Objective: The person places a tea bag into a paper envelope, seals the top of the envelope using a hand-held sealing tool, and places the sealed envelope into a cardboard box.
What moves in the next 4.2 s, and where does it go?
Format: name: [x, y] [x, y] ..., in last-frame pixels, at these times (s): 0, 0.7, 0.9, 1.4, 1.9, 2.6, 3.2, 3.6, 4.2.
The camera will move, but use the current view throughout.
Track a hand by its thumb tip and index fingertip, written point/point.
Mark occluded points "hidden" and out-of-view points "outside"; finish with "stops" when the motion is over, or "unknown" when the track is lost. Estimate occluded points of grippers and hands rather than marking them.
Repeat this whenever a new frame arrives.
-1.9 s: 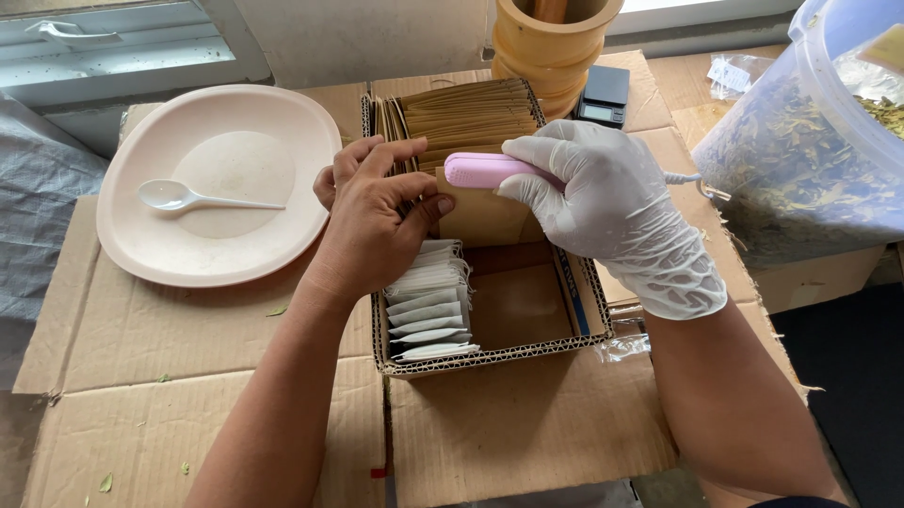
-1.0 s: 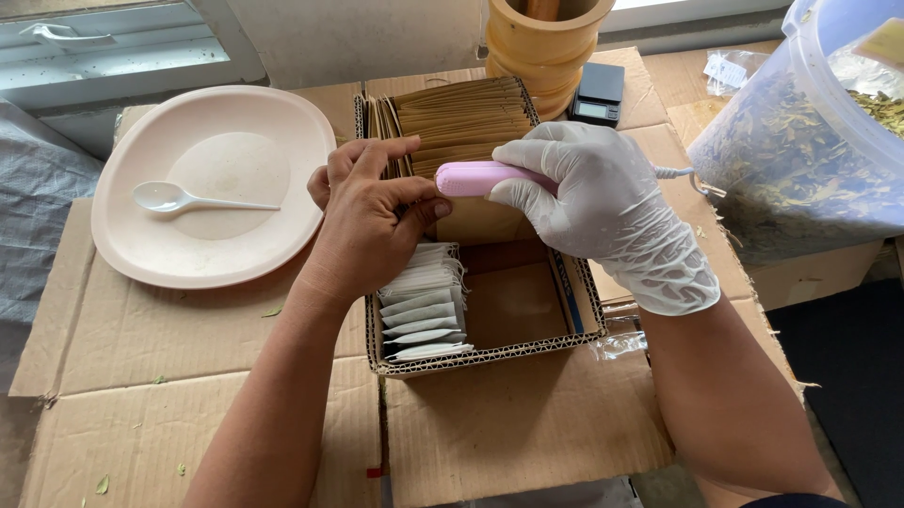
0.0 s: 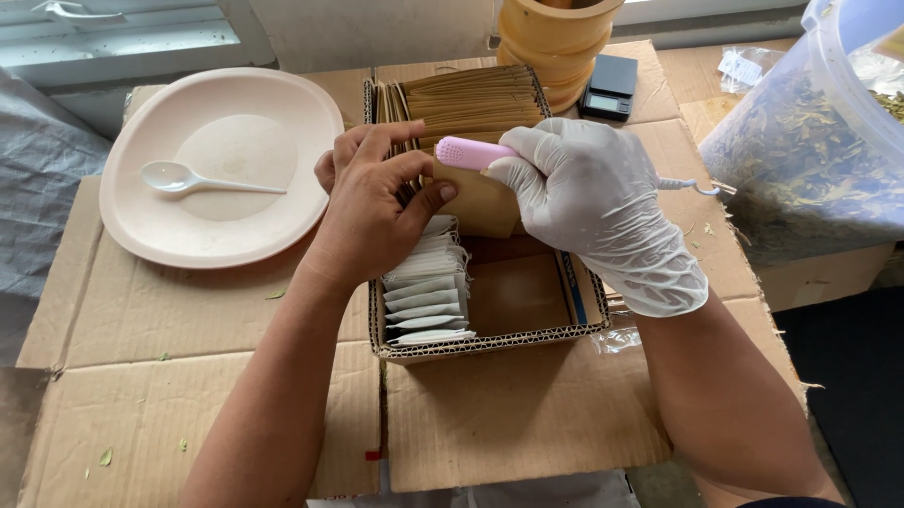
pink hand-held heat sealer: [514, 161] [515, 164] [514, 164] [512, 156] [526, 143] [513, 157] [511, 153] stops
left hand: [450, 186]/[446, 178] [454, 189]/[447, 186] [454, 191]/[443, 192] [446, 182]/[442, 180] [443, 179]/[444, 178] [449, 183]/[450, 180] [465, 131]/[447, 173] [450, 128]/[436, 180] [442, 121]/[429, 180]
right hand: [496, 161]/[508, 156] [496, 165]/[507, 157] [495, 167]/[507, 159] [492, 154]/[515, 164] [504, 156]/[511, 119] [493, 158]/[501, 152] [494, 154]/[502, 139] [515, 149]/[516, 132] [506, 145]/[509, 103]

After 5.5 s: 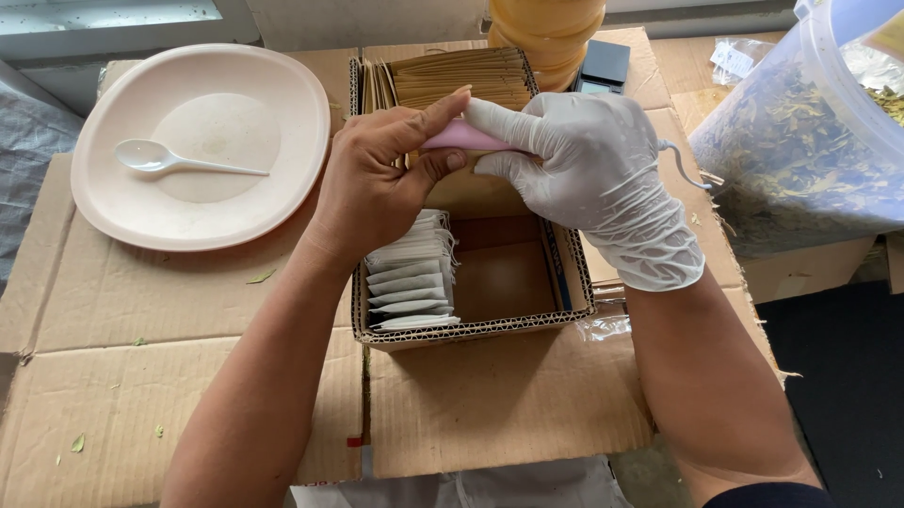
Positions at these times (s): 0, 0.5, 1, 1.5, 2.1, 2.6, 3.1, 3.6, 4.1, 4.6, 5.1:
left hand: [465, 153]/[465, 96] [465, 155]/[463, 98] [465, 154]/[464, 98] [461, 160]/[461, 103] [436, 113]/[392, 171] [434, 121]/[403, 168] [435, 123]/[404, 171] [434, 122]/[408, 169] [433, 121]/[398, 170] [432, 120]/[400, 167] [432, 124]/[406, 170]
right hand: [477, 153]/[468, 96] [482, 153]/[474, 99] [477, 145]/[466, 96] [487, 140]/[468, 102] [480, 144]/[469, 106] [476, 147]/[483, 83] [470, 145]/[521, 149] [470, 144]/[515, 144] [471, 141]/[523, 148] stops

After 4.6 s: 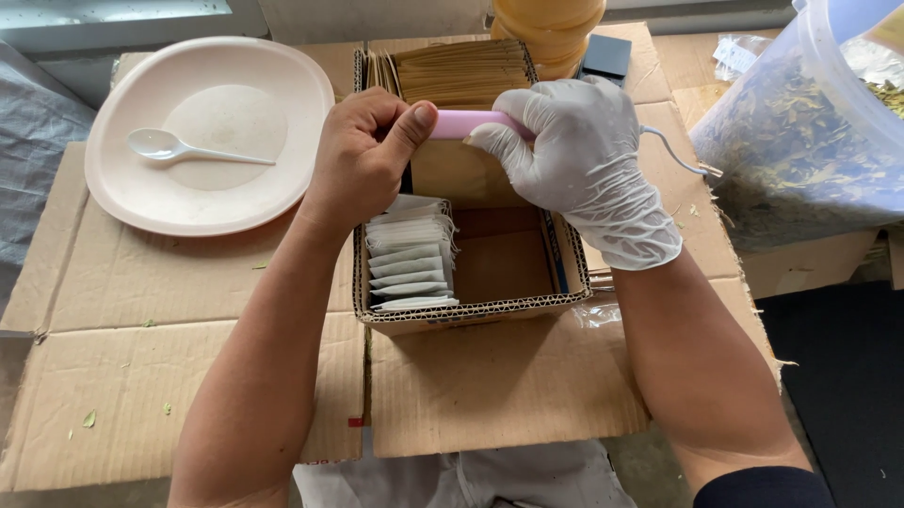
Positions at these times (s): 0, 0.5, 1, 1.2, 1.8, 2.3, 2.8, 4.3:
pink hand-held heat sealer: [492, 124] [493, 125] [492, 123] [491, 122] [492, 122] [500, 122] [510, 121] [613, 82]
brown paper envelope: [465, 167] [464, 167] [463, 164] [463, 165] [464, 165] [469, 164] [470, 172] [502, 178]
left hand: [431, 106]/[401, 152] [432, 109]/[406, 155] [434, 109]/[410, 155] [433, 109]/[407, 156] [433, 109]/[410, 154] [441, 102]/[421, 151] [457, 154]/[433, 103] [552, 98]/[530, 58]
right hand: [466, 129]/[522, 136] [470, 130]/[523, 137] [470, 131]/[520, 138] [470, 129]/[520, 137] [469, 129]/[523, 136] [480, 130]/[533, 137] [495, 124]/[548, 139] [591, 118]/[598, 66]

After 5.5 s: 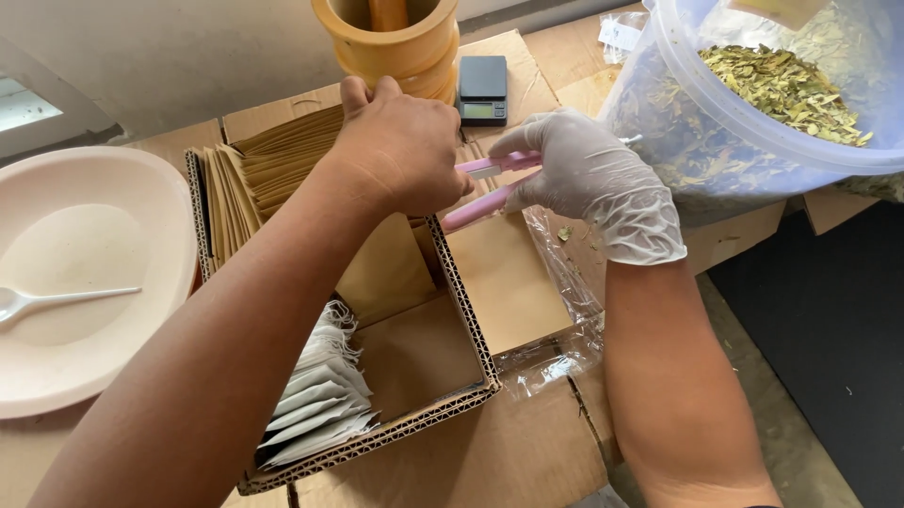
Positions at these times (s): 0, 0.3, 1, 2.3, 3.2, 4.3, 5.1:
pink hand-held heat sealer: [511, 181] [509, 195] [519, 191] [396, 268] stops
brown paper envelope: [381, 265] [381, 265] [381, 265] [381, 265] [381, 265] [343, 267] [309, 229]
left hand: [474, 182]/[437, 167] [430, 179]/[431, 184] [486, 205]/[458, 188] [467, 186]/[459, 151] [291, 279]/[287, 244] [252, 308]/[228, 222] [339, 283]/[190, 171]
right hand: [507, 210]/[492, 163] [522, 192]/[487, 192] [514, 206]/[481, 182] [505, 171]/[489, 134] [360, 258]/[328, 203] [291, 204]/[191, 135] [192, 136]/[280, 159]

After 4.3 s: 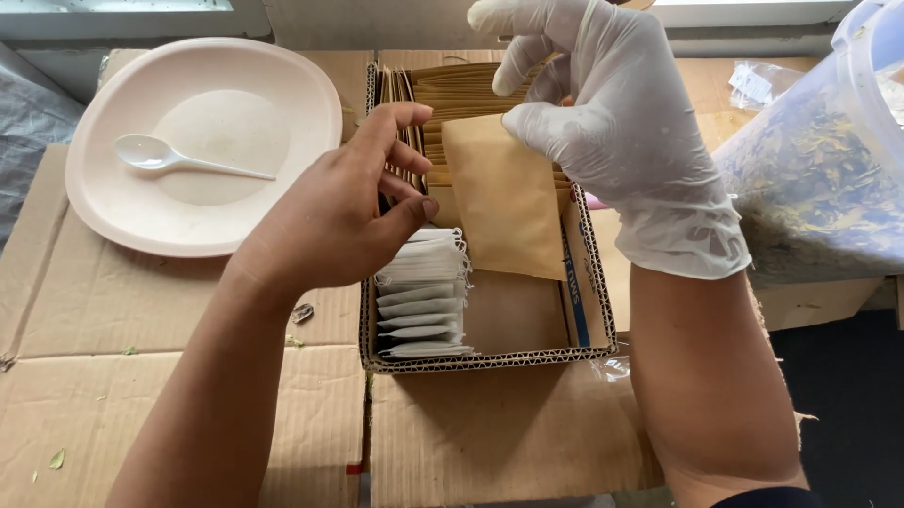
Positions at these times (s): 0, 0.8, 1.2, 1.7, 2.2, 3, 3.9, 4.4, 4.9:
brown paper envelope: [504, 196] [486, 153] [467, 136] [434, 119] [435, 116] [437, 98] [432, 90] [425, 100] [412, 113]
left hand: [426, 203]/[428, 123] [521, 200]/[419, 66] [471, 147]/[443, 115] [425, 119]/[420, 72] [409, 109]/[409, 82] [435, 140]/[401, 69] [431, 184]/[417, 68] [429, 175]/[415, 62] [436, 181]/[430, 17]
right hand: [519, 113]/[471, 25] [484, 23]/[552, 62] [484, 117]/[472, 29] [443, 119]/[413, 38] [446, 110]/[436, 60] [474, 114]/[441, 53] [443, 142]/[427, 53] [421, 156]/[411, 56] [419, 177]/[393, 87]

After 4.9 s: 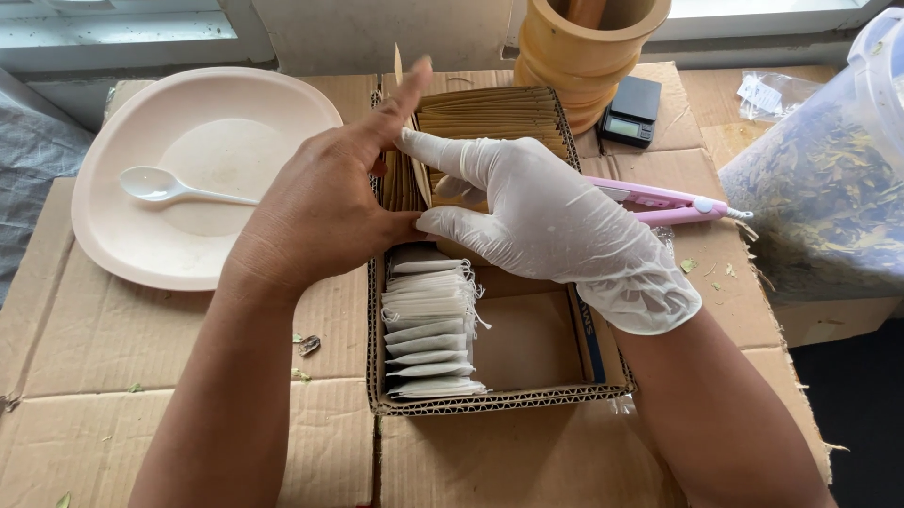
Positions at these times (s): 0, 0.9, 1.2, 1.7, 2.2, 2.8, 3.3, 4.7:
left hand: [440, 220]/[429, 57] [445, 228]/[404, 88] [436, 226]/[414, 101] [438, 213]/[411, 107] [440, 214]/[414, 116] [431, 214]/[415, 124] [428, 218]/[416, 116] [428, 219]/[418, 130]
right hand: [422, 219]/[394, 128] [425, 198]/[396, 112] [434, 206]/[408, 124] [452, 215]/[409, 135] [446, 218]/[405, 156] [440, 215]/[406, 195] [447, 211]/[401, 161] [515, 254]/[466, 144]

